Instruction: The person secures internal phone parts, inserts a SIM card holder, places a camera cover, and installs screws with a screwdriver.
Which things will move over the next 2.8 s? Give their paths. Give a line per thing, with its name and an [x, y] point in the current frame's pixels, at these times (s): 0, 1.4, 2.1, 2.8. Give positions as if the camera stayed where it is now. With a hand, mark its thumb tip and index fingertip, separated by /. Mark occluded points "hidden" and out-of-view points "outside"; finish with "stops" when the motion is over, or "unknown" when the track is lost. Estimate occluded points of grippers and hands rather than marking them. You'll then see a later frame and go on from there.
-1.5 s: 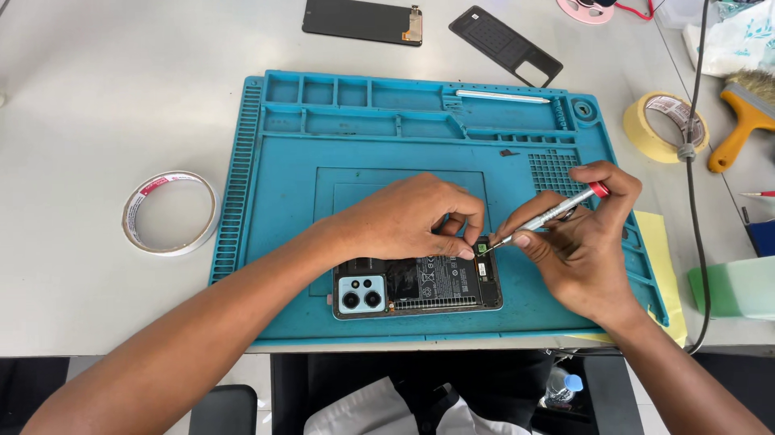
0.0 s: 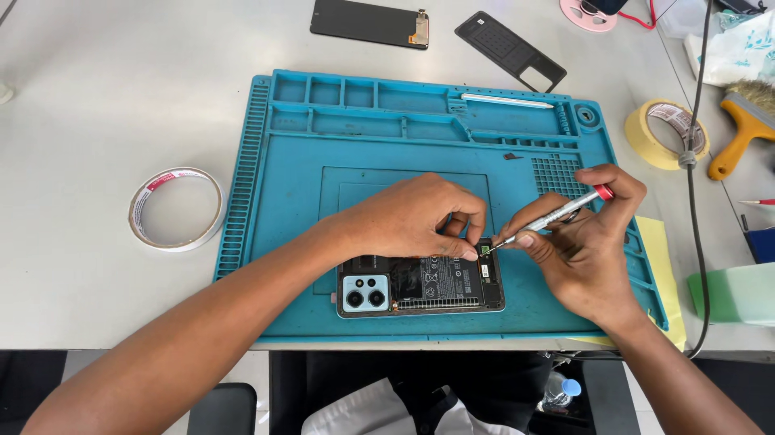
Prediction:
silver precision screwdriver with red cap: [551, 217] [537, 231] [502, 162] [468, 124]
left hand: [477, 261]/[470, 249] [433, 87]/[424, 98] [316, 19]/[328, 43] [349, 39]/[356, 61]
right hand: [518, 233]/[575, 195] [505, 260]/[550, 226] [464, 199]/[503, 136] [438, 158]/[475, 85]

